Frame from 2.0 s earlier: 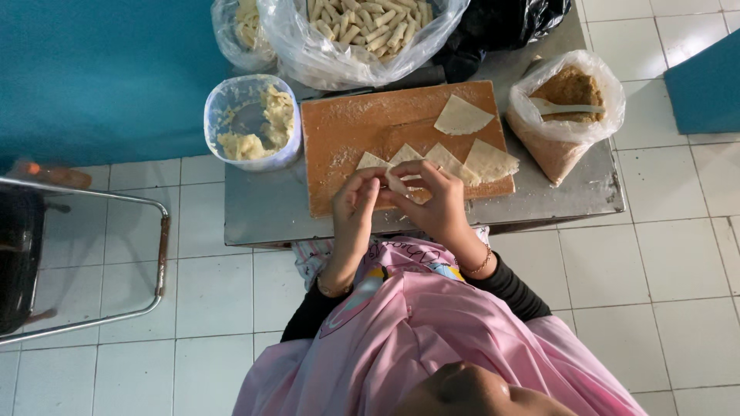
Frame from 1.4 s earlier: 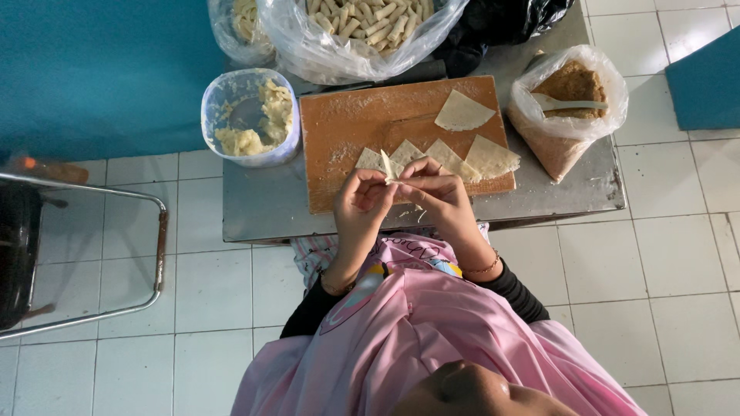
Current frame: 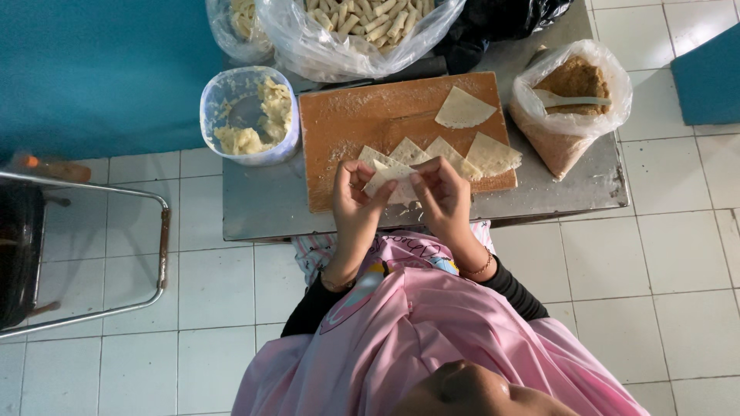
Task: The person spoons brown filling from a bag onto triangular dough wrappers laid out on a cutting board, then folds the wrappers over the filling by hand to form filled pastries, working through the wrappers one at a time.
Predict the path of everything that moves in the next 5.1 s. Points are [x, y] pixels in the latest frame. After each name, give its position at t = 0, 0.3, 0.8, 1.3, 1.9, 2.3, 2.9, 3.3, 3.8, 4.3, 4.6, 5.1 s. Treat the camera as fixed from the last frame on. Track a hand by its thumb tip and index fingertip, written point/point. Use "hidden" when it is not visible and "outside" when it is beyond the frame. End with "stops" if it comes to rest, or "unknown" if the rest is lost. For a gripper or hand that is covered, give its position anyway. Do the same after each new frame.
triangular dough wrapper: [385, 178] [393, 184] [394, 171] [380, 172] [381, 155] [358, 128] [353, 124] [348, 125] [337, 123] stops
triangular dough wrapper: [401, 185] [420, 174] [460, 139] [482, 136] [477, 141] [495, 99] [383, 105] [388, 117] [384, 107] [384, 119] stops
left hand: [394, 183]/[372, 174] [385, 185]/[368, 169] [371, 175]/[364, 172] [361, 176]/[356, 171] [375, 135]/[369, 137] [337, 115]/[334, 116] [332, 109]/[333, 106] [325, 109]/[331, 100] [243, 148]/[194, 129] [292, 150]/[187, 128] [276, 144]/[188, 134] [266, 148]/[217, 134]
right hand: [416, 178]/[418, 180] [445, 158]/[445, 160] [492, 131]/[491, 137] [516, 135]/[510, 139] [499, 129]/[497, 132] [502, 76]/[506, 82] [384, 112]/[389, 110] [390, 107]/[387, 103] [389, 122]/[382, 118] [303, 124]/[282, 108] [298, 122]/[281, 109] [298, 110]/[283, 93]

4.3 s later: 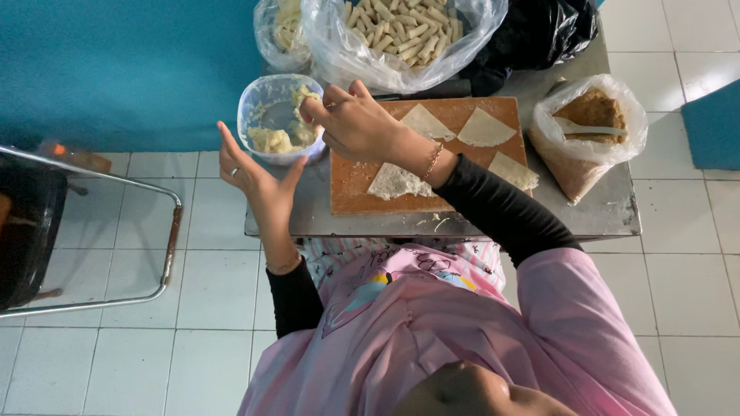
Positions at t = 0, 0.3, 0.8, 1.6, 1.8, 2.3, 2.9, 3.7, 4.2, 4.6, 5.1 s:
left hand: [313, 156]/[219, 127] [300, 150]/[221, 132] [291, 152]/[248, 134] [362, 160]/[365, 138] [364, 159]/[367, 137] [366, 164]/[363, 132] [368, 164]/[369, 135] [404, 158]/[419, 133] [406, 158]/[418, 133] [401, 165]/[419, 133] [441, 171]/[459, 141]
right hand: [328, 133]/[310, 116] [323, 131]/[308, 118] [323, 120]/[312, 103] [388, 142]/[371, 118] [391, 138]/[377, 115] [371, 156]/[364, 130] [433, 117]/[437, 104] [428, 131]/[426, 103] [414, 154]/[414, 116] [424, 126]/[435, 103] [512, 111]/[498, 103]

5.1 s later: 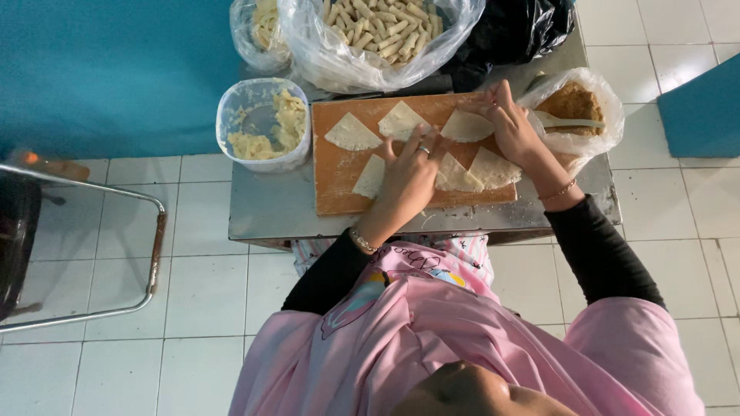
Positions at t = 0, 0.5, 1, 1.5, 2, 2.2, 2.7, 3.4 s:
left hand: [427, 167]/[444, 137] [441, 157]/[451, 133] [442, 157]/[452, 132] [396, 162]/[401, 136] [385, 161]/[386, 141] [358, 159]/[354, 146] [356, 161]/[355, 145] [375, 198]/[376, 182]
right hand: [494, 106]/[480, 98] [473, 135]/[466, 101] [480, 139]/[473, 121] [417, 140]/[399, 112] [405, 133]/[401, 115] [368, 151]/[346, 123] [390, 139]/[371, 113] [405, 174]/[386, 145]

